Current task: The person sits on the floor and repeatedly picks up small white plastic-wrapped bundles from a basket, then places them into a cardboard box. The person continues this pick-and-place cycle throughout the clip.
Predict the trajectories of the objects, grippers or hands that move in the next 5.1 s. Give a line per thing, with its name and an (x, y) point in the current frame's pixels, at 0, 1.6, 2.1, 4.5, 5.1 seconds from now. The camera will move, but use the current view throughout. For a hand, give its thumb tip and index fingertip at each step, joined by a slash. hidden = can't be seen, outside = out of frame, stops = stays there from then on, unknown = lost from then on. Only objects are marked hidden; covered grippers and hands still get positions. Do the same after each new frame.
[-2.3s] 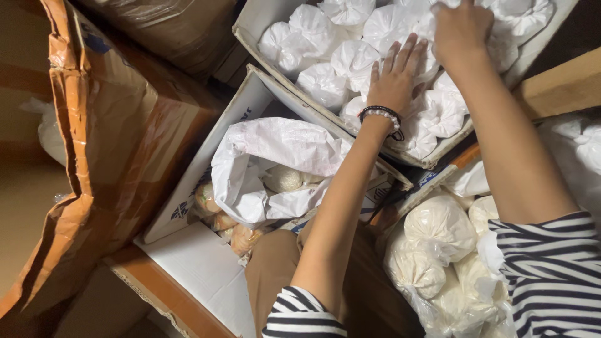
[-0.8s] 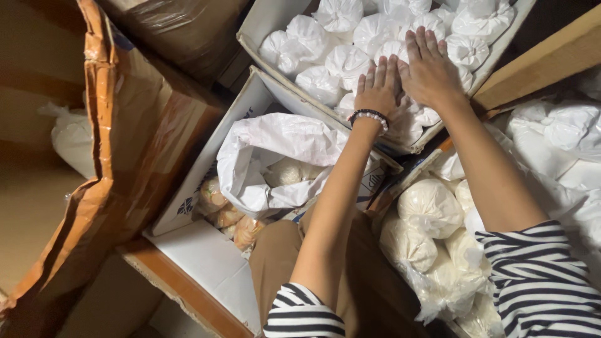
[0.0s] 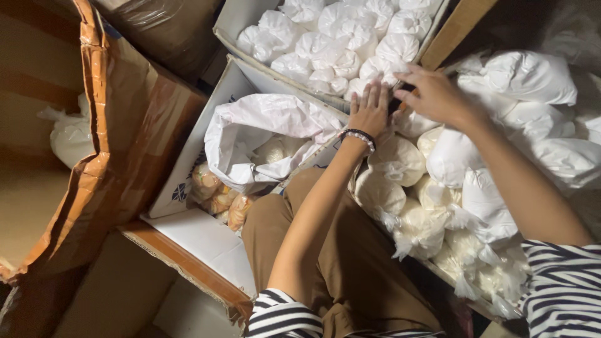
white plastic-wrapped bundle: (531, 77) (424, 84) (408, 55) outside outside
left hand: (402, 109)/(386, 78) (391, 75)/(390, 79) (371, 56)/(374, 56) (406, 54)/(396, 22) (402, 58)/(389, 35)
right hand: (399, 94)/(397, 72) (448, 70)/(452, 73) (390, 69)/(413, 29) outside (376, 16)/outside

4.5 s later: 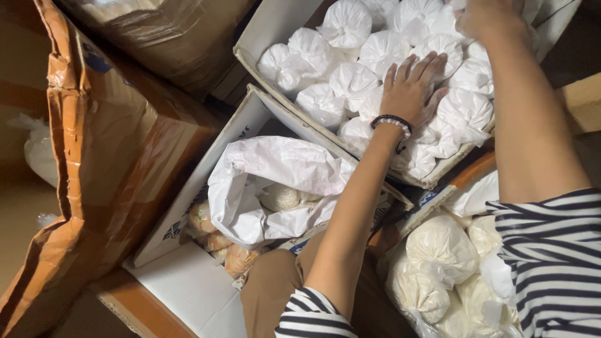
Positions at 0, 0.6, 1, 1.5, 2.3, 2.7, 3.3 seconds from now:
white plastic-wrapped bundle: (507, 242) (507, 242) (507, 242) (507, 242) (507, 242) (509, 217) (501, 206)
left hand: (448, 88)/(444, 50) (443, 91)/(432, 62) (436, 91)/(426, 65) (427, 121)/(419, 91) (445, 161)/(428, 127) (475, 227)/(439, 197) (461, 200)/(445, 170)
right hand: (452, 14)/(470, 6) (419, 37)/outside (407, 49)/(448, 4) (397, 78)/(425, 39) (430, 146)/(434, 113) (492, 157)/(502, 155) (488, 147)/(501, 150)

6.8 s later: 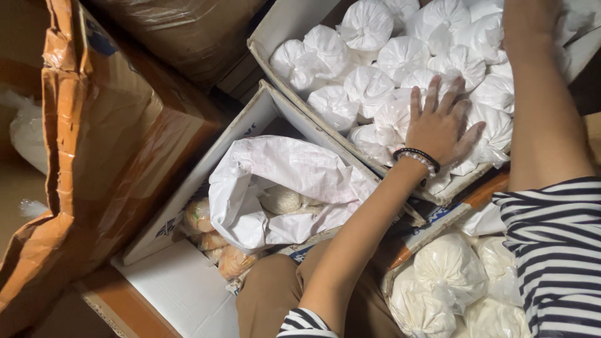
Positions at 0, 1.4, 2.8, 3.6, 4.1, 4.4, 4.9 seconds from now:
white plastic-wrapped bundle: (523, 292) (523, 292) (523, 292) (523, 292) (514, 241) (490, 229) (479, 228)
left hand: (482, 127)/(465, 103) (480, 127)/(465, 105) (455, 199)/(449, 160) (506, 240)/(480, 226) (481, 183)/(474, 185) (453, 167)/(448, 173) (478, 204)/(472, 185)

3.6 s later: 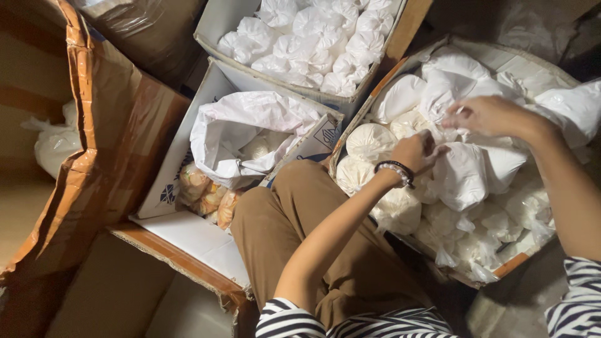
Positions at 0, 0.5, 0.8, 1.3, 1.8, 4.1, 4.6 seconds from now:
white plastic-wrapped bundle: (462, 176) (436, 133) (418, 131) (400, 125) (381, 109) outside outside
left hand: (449, 148)/(430, 148) (410, 106)/(409, 113) (385, 101)/(385, 109) (403, 115)/(401, 108) (378, 96)/(358, 78) (352, 20)/(362, 20) (364, 31)/(371, 28)
right hand: (446, 126)/(452, 111) (448, 116)/(442, 105) (429, 105)/(433, 103) (425, 85)/(414, 92) (414, 120)/(411, 90) outside unknown

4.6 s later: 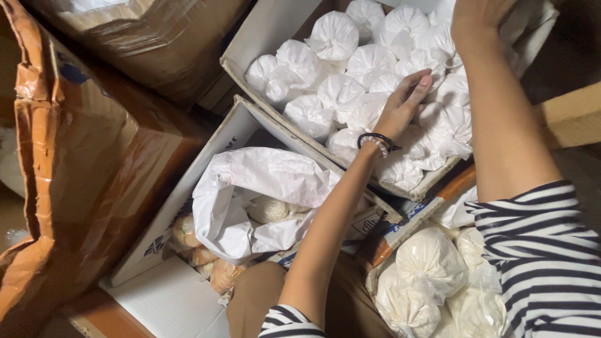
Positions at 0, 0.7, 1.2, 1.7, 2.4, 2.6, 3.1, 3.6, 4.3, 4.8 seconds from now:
white plastic-wrapped bundle: (467, 10) (480, 17) (472, 18) (465, 11) (461, 1) (461, 1) hidden hidden hidden hidden
white plastic-wrapped bundle: (595, 252) (595, 252) (595, 252) (595, 252) (595, 252) (595, 252) (595, 252) (595, 252) (567, 243) (570, 269)
left hand: (428, 76)/(433, 69) (435, 79)/(438, 69) (436, 80)/(440, 71) (433, 80)/(436, 72) (427, 122)/(413, 94) (419, 139)/(407, 103) (422, 165)/(405, 124) (464, 192)/(459, 165) (475, 221)/(481, 202) (507, 232)/(482, 179)

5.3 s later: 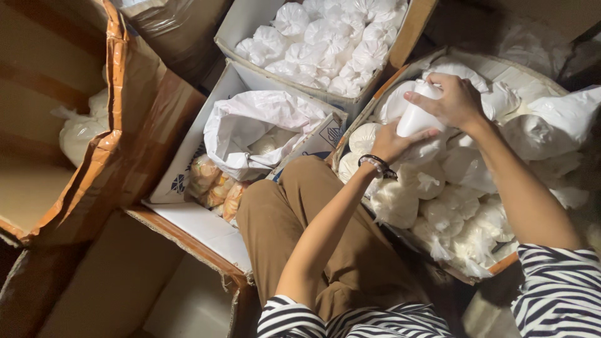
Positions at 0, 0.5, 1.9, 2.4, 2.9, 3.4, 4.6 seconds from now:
white plastic-wrapped bundle: (421, 114) (396, 125) (357, 78) (343, 62) (327, 75) (324, 73) (332, 70)
left hand: (432, 134)/(418, 130) (408, 127)/(391, 136) (369, 115)/(348, 92) (365, 102)/(341, 82) (353, 102)/(340, 86) (347, 107)/(339, 73) (437, 120)/(432, 97)
right hand: (408, 97)/(427, 96) (391, 90)/(405, 100) (363, 66)/(372, 55) (345, 56)/(358, 38) (344, 72)/(335, 53) (343, 78)/(337, 54) (423, 90)/(476, 70)

